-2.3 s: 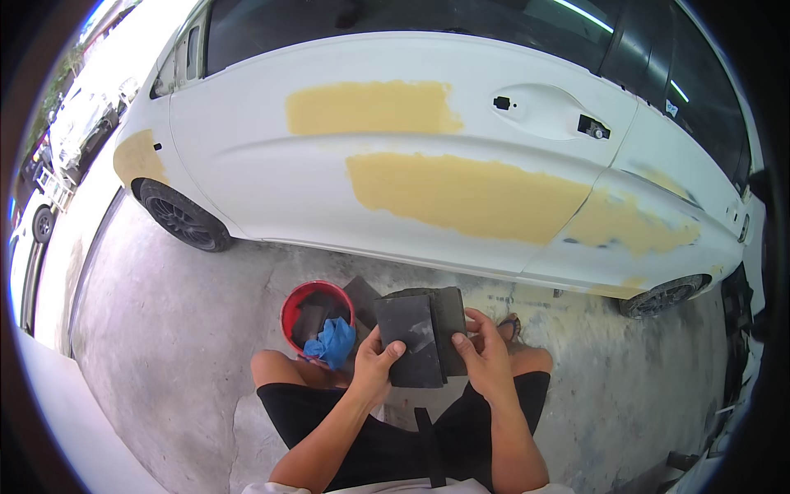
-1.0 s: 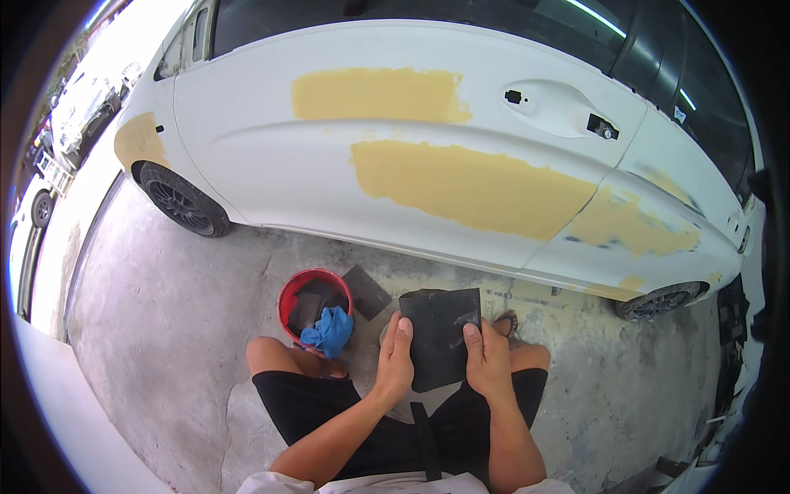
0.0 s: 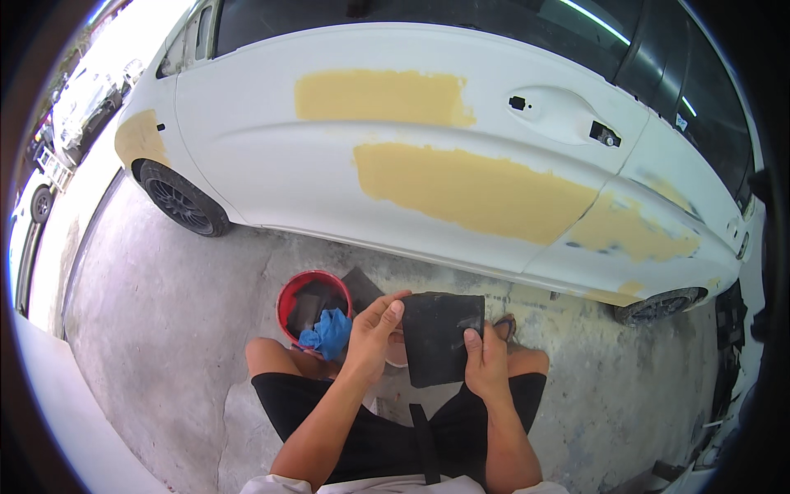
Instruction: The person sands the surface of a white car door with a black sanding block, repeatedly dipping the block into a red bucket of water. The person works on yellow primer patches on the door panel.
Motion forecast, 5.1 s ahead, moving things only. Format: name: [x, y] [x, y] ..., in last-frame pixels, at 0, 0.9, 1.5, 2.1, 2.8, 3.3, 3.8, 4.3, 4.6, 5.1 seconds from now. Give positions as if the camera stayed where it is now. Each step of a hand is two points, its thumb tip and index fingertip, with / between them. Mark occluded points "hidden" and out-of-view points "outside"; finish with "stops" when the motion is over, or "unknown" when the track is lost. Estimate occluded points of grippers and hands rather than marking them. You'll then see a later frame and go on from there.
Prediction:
black sandpaper sheet: [443, 337] [481, 330] [478, 337] [478, 345] [438, 399] [437, 404] [404, 417] [418, 405] [410, 415] [391, 433]
left hand: [396, 300]/[412, 309] [441, 328]/[436, 329] [451, 317]/[444, 318] [465, 356]/[456, 349] [451, 377]/[445, 334] [462, 384]/[442, 348] [446, 380]/[453, 371] [446, 381]/[448, 365] [442, 381]/[440, 375] [441, 381]/[420, 365]
right hand: [467, 330]/[463, 328] [505, 341]/[498, 326] [501, 350]/[491, 335] [469, 344]/[499, 303] [459, 391]/[451, 335] [454, 391]/[458, 341] [441, 402]/[441, 366] [460, 365]/[459, 361] [455, 378]/[457, 376] [461, 376]/[455, 376]

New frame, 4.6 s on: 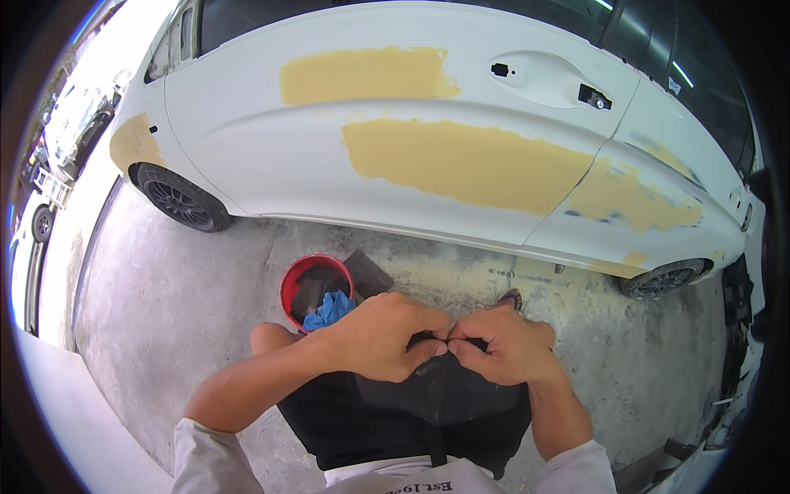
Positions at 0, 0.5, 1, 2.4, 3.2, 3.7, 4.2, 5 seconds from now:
black sandpaper sheet: [407, 389] [388, 407] [395, 409] [393, 329] [382, 365] [302, 287] [359, 285] [239, 262]
black sandpaper sheet: hidden [469, 413] [472, 408] [499, 326] [467, 311] [472, 313] [368, 283] hidden
left hand: [438, 351]/[435, 345] [437, 351]/[415, 336] [438, 368]/[401, 349] [390, 339]/[392, 320] [379, 363]/[368, 344] [297, 284]/[279, 270] [342, 273]/[342, 268] [237, 255]/[238, 261]
right hand: [452, 349]/[454, 346] [457, 346]/[452, 347] [454, 336]/[448, 338] [518, 309]/[508, 301] [479, 276]/[472, 276] [487, 287]/[482, 281] [369, 267]/[371, 267] [324, 277]/[327, 281]

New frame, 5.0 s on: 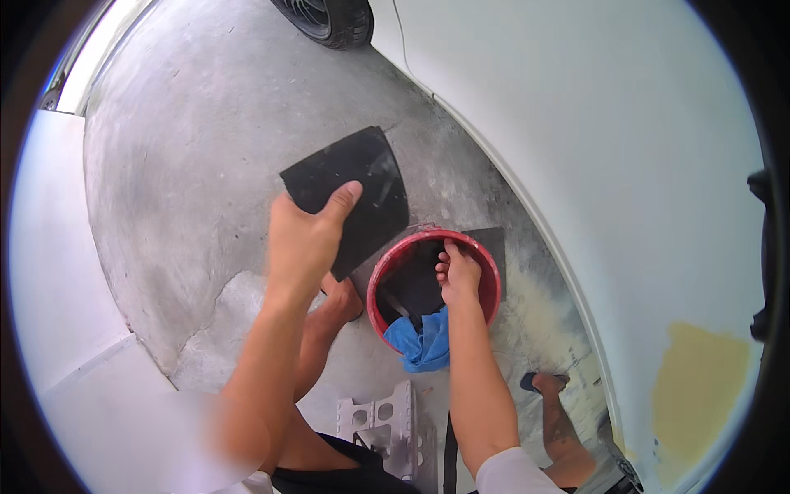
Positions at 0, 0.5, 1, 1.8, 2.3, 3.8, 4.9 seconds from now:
black sandpaper sheet: [352, 195] [372, 185] [454, 281] [434, 329] [419, 232] [379, 186] [417, 318]
black sanding block: hidden hidden hidden hidden hidden [432, 212] [458, 300]
wet dark sandpaper piece: [426, 262] [462, 269] [504, 298] [494, 300] [439, 266] hidden hidden
wet dark sandpaper piece: hidden hidden hidden hidden hidden [463, 298] [511, 318]
left hand: [358, 182]/[349, 181] [379, 182]/[368, 173] [436, 282]/[454, 271] [475, 245]/[438, 288] [417, 259]/[412, 247] [431, 208]/[396, 208] [456, 282]/[430, 279]
right hand: [449, 245]/[446, 250] [489, 281]/[484, 264] [515, 312]/[521, 300] [471, 359]/[482, 360] [457, 301]/[457, 287] [481, 310]/[485, 305] [492, 363]/[494, 374]

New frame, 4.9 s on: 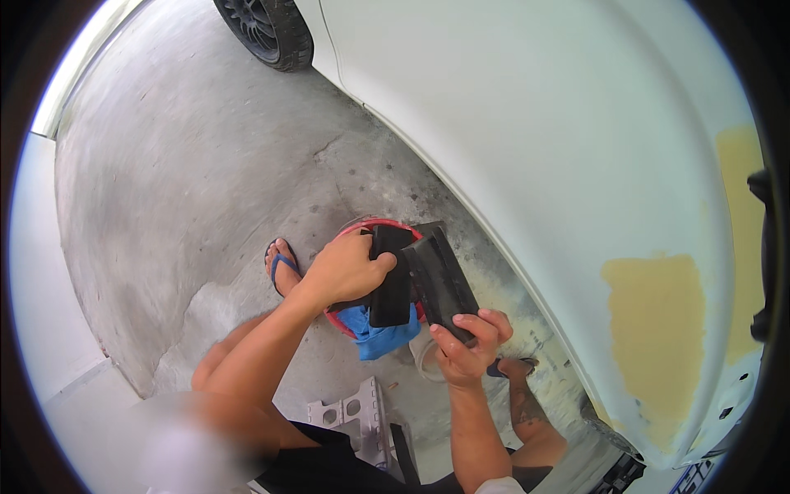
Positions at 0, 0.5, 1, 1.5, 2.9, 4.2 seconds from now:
black sandpaper sheet: [358, 296] [356, 296] [355, 296] [354, 296] [307, 167] hidden
black sanding block: [393, 277] [387, 259] [367, 234] [385, 262] [328, 188] [380, 244]
wet dark sandpaper piece: [441, 284] [415, 252] [391, 231] [410, 256] [359, 188] [392, 262]
worn gray-black sandpaper piece: hidden hidden hidden hidden [398, 273] [452, 307]
left hand: [387, 259]/[367, 262] [405, 243]/[390, 245] [395, 226]/[364, 227] [402, 234]/[380, 248] [345, 162]/[329, 195] [406, 237]/[362, 231]
right hand: [431, 329]/[432, 337] [420, 313]/[414, 297] [390, 285]/[399, 263] [412, 275]/[410, 270] [400, 273]/[401, 274] [447, 297]/[433, 281]

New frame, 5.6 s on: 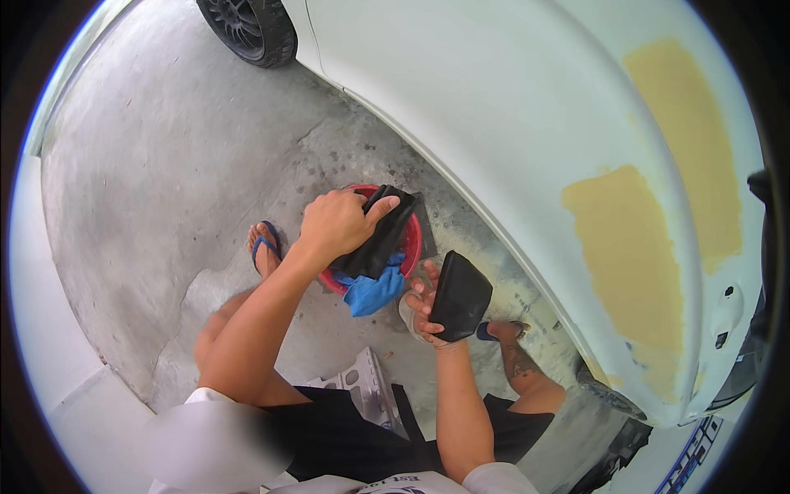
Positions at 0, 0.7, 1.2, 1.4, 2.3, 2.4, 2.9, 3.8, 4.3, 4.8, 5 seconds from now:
wet dark sandpaper piece: [390, 235] [386, 205] hidden hidden hidden hidden hidden hidden hidden hidden hidden
worn gray-black sandpaper piece: [460, 296] [454, 234] [401, 250] [399, 243] [405, 243] [409, 241] [428, 248] [458, 264] [438, 263] stops
left hand: [394, 200]/[355, 224] [380, 190]/[352, 207] [401, 211]/[369, 227] [386, 195]/[356, 215] [398, 202]/[372, 220] [401, 201]/[375, 221] [419, 218]/[386, 231] [423, 251]/[399, 249] [417, 249]/[396, 247] [426, 257]/[400, 254] [426, 257]/[399, 254]
right hand: [463, 280]/[427, 262] [463, 236]/[466, 225] [420, 237]/[412, 234] [424, 242]/[415, 236] [432, 229]/[417, 226] [438, 228]/[422, 228] [451, 227]/[446, 231] [493, 254]/[502, 252] [459, 238]/[461, 240] stops

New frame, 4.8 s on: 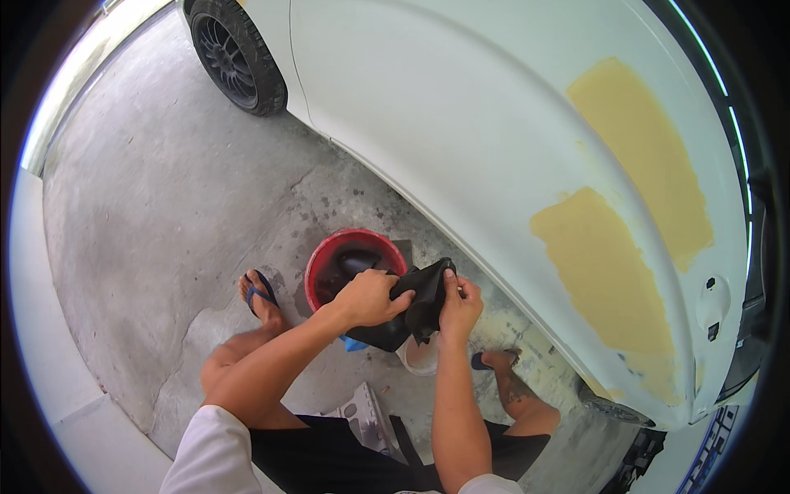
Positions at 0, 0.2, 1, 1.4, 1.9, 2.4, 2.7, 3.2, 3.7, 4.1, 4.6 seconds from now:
black sandpaper sheet: [378, 333] [378, 333] [406, 272] [436, 324] [402, 273] [349, 258] [356, 263] stops
black sanding block: hidden hidden [374, 257] [419, 297] [370, 255] [396, 264] [438, 311] [389, 273] [399, 291] stops
worn gray-black sandpaper piece: [427, 299] [427, 299] [444, 297] [446, 301] [448, 306] [435, 310] [425, 277] [445, 305] [442, 301] [445, 302] [445, 310]
left hand: [411, 295]/[388, 294] [411, 295]/[387, 295] [383, 236]/[386, 249] [431, 291]/[429, 277] [388, 237]/[383, 243] [408, 282]/[386, 270] [444, 312]/[438, 295] [394, 252]/[394, 228] [417, 270]/[425, 277] [407, 267]/[417, 277] [414, 272]/[421, 271]
right hand: [448, 271]/[448, 279] [442, 271]/[443, 281] [470, 280]/[461, 285] [451, 296]/[438, 286] [456, 300]/[466, 285] [446, 305]/[455, 290] [453, 302]/[437, 283] [459, 310]/[447, 288] [465, 297]/[469, 281] [477, 295]/[475, 288] [480, 295]/[475, 298]

